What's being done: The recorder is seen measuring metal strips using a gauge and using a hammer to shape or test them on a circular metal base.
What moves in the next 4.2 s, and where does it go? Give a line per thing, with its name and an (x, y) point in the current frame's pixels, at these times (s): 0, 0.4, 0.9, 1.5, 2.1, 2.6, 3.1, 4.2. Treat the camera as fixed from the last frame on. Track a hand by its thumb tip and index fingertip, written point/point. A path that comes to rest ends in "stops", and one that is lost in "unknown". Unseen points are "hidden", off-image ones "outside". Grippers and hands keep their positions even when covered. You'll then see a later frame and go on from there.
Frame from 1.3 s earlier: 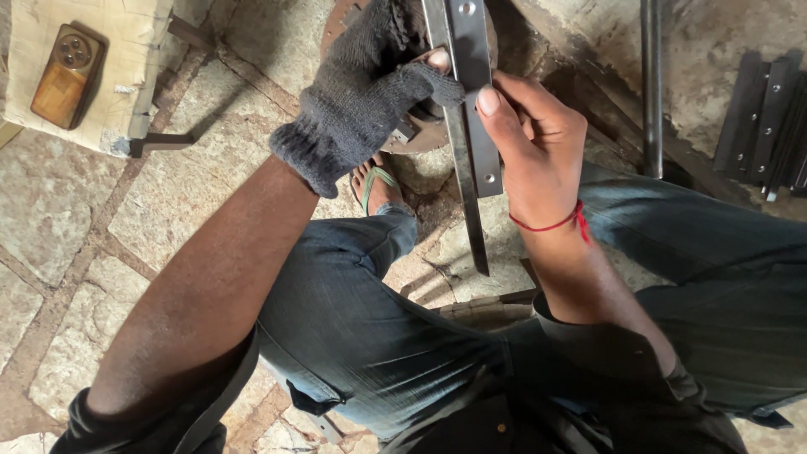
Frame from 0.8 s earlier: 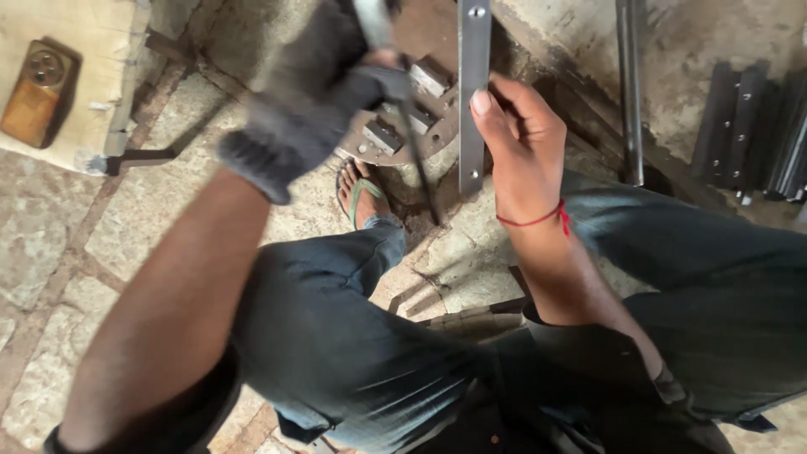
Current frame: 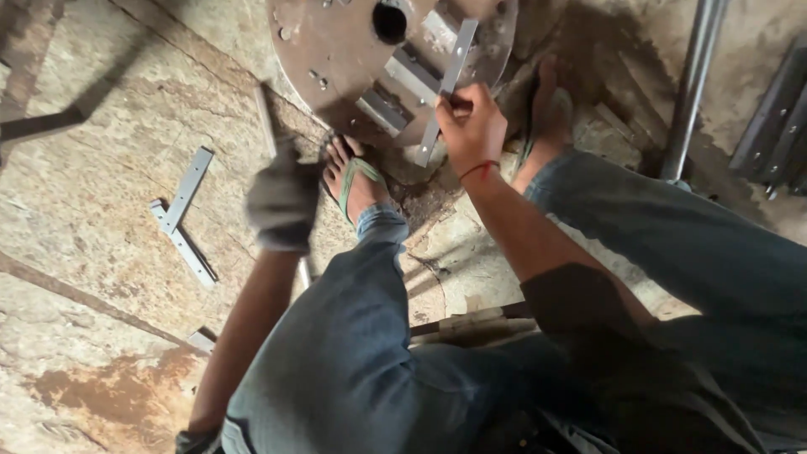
flat metal strip with holes: (448, 88) (451, 70) (439, 69) (450, 66) (436, 90) (429, 94) (434, 80) (431, 81)
long narrow metal gauge bar: (284, 183) (303, 184) stops
steel hammer with blue head: (695, 78) (695, 78) (716, 21) (712, 35) (492, 114) (488, 123) (496, 119) (504, 108)
left hand: (329, 158)/(302, 140) (422, 152)/(407, 140) (410, 134)/(402, 126) (415, 133)/(401, 119) (410, 136)/(395, 129) (385, 130)/(379, 128) (394, 143)/(380, 141) (402, 124)/(385, 134)
right hand: (437, 99)/(450, 100) (430, 90)/(450, 94) (701, 46)/(754, 14) (678, 69)/(686, 91) (499, 175)/(520, 183) (496, 179)/(524, 191) (501, 173)/(527, 188) (506, 164)/(528, 179)

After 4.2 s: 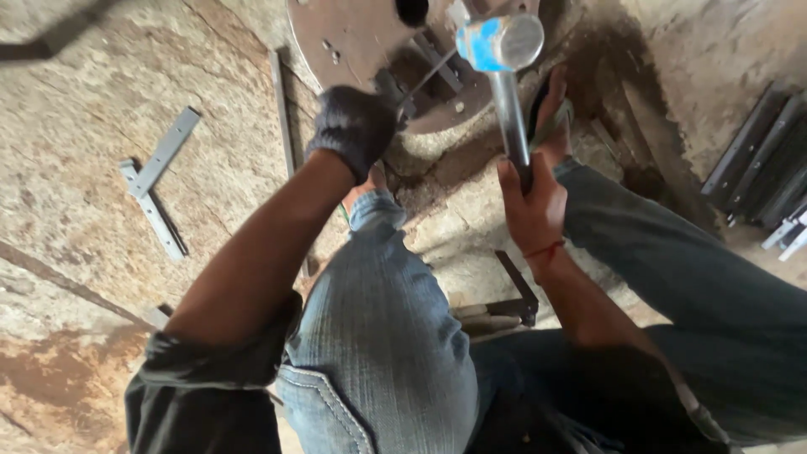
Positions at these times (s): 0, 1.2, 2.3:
steel hammer with blue head: (508, 107) (577, 91) (519, 83)
left hand: (402, 107)/(382, 115) (389, 124)/(374, 123) (405, 119)/(387, 117)
right hand: (503, 162)/(520, 179) (553, 152)/(555, 166) (513, 141)/(526, 153)

